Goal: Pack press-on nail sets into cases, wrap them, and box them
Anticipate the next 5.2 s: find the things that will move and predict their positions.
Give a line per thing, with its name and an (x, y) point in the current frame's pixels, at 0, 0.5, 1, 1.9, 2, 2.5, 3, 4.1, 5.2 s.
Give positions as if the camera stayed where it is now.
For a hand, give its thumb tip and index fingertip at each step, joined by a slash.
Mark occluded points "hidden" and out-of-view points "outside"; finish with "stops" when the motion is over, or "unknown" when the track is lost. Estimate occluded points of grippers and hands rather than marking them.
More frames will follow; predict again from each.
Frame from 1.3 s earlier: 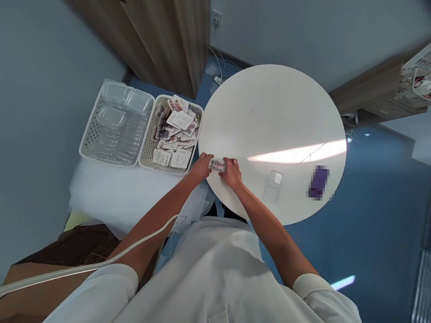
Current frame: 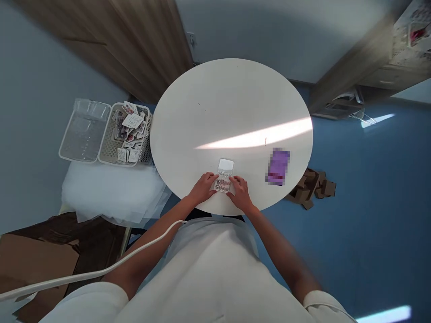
press-on nail set card: (222, 185) (223, 183) (221, 185) (204, 202) (204, 205) (199, 209) (200, 214) (209, 216) (231, 200)
clear hinged plastic case: (224, 178) (224, 178) (222, 183) (206, 199) (206, 202) (201, 207) (203, 210) (211, 213) (231, 198)
left hand: (215, 192)/(220, 177) (216, 190)/(221, 176) (217, 196)/(217, 181) (192, 203)/(200, 189) (192, 206)/(201, 192) (188, 210)/(197, 197) (190, 209)/(199, 199) (204, 222)/(209, 211) (229, 211)/(228, 211)
right hand: (229, 193)/(229, 178) (230, 192)/(230, 177) (226, 189)/(230, 178) (218, 196)/(219, 189) (218, 198)/(221, 188) (213, 204)/(218, 192) (212, 211)/(215, 202) (219, 218)/(229, 203) (237, 209)/(240, 200)

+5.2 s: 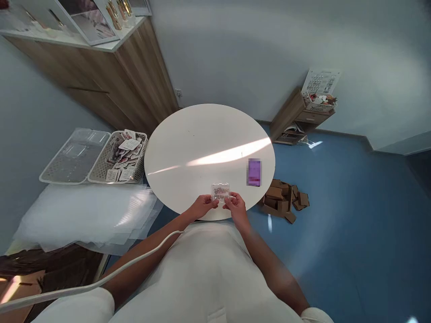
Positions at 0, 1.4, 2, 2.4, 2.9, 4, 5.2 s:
press-on nail set card: (221, 192) (216, 190) (167, 188) (163, 185) (162, 184) (155, 168) (155, 168)
clear hinged plastic case: (221, 192) (216, 190) (167, 187) (163, 185) (162, 183) (155, 168) (155, 168)
left hand: (220, 201)/(219, 205) (210, 199)/(208, 189) (165, 195)/(163, 186) (161, 195)/(159, 186) (159, 191)/(159, 186) (154, 179)/(151, 172) (144, 217)/(143, 214)
right hand: (226, 198)/(228, 195) (220, 196)/(223, 190) (167, 197)/(172, 187) (161, 197)/(166, 189) (159, 193)/(166, 184) (153, 181)/(163, 170) (158, 207)/(158, 202)

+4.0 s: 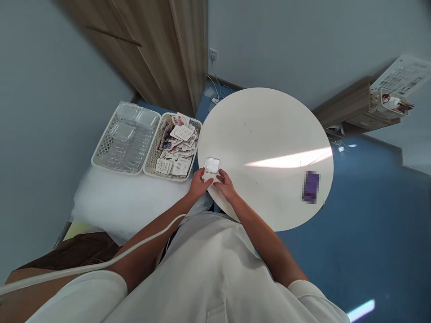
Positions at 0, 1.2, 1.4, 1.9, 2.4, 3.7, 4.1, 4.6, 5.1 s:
white foam wrapping sheet: hidden hidden hidden (147, 198) (147, 198) (143, 206) (136, 216) (137, 234) (145, 229)
left hand: (212, 179)/(206, 168) (211, 223)/(204, 217) (194, 233)/(187, 226) (172, 256)/(168, 244) (157, 223)/(148, 213) (136, 216)/(121, 219) (121, 235)/(105, 229) (119, 268)/(111, 253) (152, 262)/(128, 248)
right hand: (215, 183)/(219, 169) (226, 217)/(222, 208) (212, 225)/(209, 219) (182, 242)/(184, 233) (167, 199)/(169, 187) (145, 203)/(147, 195) (146, 213)/(150, 205) (141, 221)/(145, 206) (162, 217)/(152, 209)

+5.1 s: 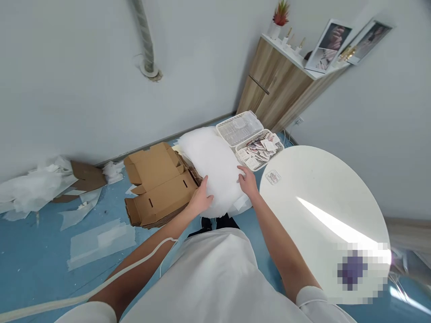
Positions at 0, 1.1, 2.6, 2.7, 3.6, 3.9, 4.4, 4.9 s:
press-on nail set card: (273, 178) (273, 178) (273, 178) (273, 178) (273, 178) (272, 180) (289, 204) (298, 231)
clear hinged plastic case: (273, 178) (273, 178) (273, 178) (273, 178) (274, 178) (273, 179) (290, 204) (300, 232)
white foam wrapping sheet: (218, 177) (274, 208) (273, 215) (274, 215) (270, 213) stops
left hand: (213, 197)/(207, 178) (276, 222)/(271, 201) (282, 232)/(289, 218) (281, 231)/(289, 217) unknown
right hand: (240, 176)/(237, 168) (318, 227)/(326, 216) (300, 241)/(307, 230) (299, 241)/(306, 231) (268, 191)/(276, 184) (269, 191)/(275, 183) (286, 218)/(292, 209) (298, 252)/(302, 237)

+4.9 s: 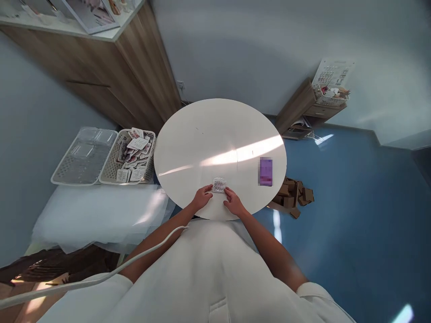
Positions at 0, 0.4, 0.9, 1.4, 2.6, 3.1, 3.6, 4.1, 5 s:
white foam wrapping sheet: (215, 180) (215, 180) (215, 180) (215, 178) (219, 180) (218, 180) (217, 182) (217, 184) (218, 189)
left hand: (210, 195)/(213, 185) (212, 198)/(213, 187) (212, 213)/(213, 200) (202, 202)/(207, 201) (206, 197)/(214, 194) (211, 202)/(216, 195) (210, 201)/(210, 201) (202, 189)/(203, 190) (208, 205)/(214, 196)
right hand: (226, 202)/(223, 188) (227, 205)/(224, 193) (221, 204)/(220, 203) (221, 212)/(223, 199) (225, 198)/(220, 195) (219, 203)/(219, 195) (216, 202)/(217, 201) (225, 191)/(223, 188) (218, 206)/(217, 198)

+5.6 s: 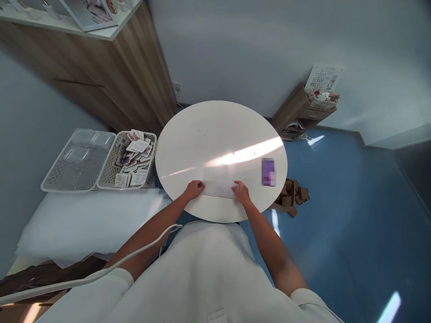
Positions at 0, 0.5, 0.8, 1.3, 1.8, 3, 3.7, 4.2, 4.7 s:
left hand: (204, 187)/(204, 189) (211, 195)/(213, 182) (214, 197)/(218, 187) (216, 195)/(217, 194) (203, 184)/(202, 186) (212, 197)/(221, 188) (222, 201)/(229, 188) (221, 200)/(223, 189) (217, 188)/(203, 187)
right hand: (233, 188)/(234, 182) (226, 196)/(227, 185) (224, 201)/(223, 190) (226, 198)/(223, 194) (231, 181)/(233, 176) (230, 184)/(232, 181) (232, 185)/(230, 184) (229, 195)/(230, 184) (228, 196)/(230, 184)

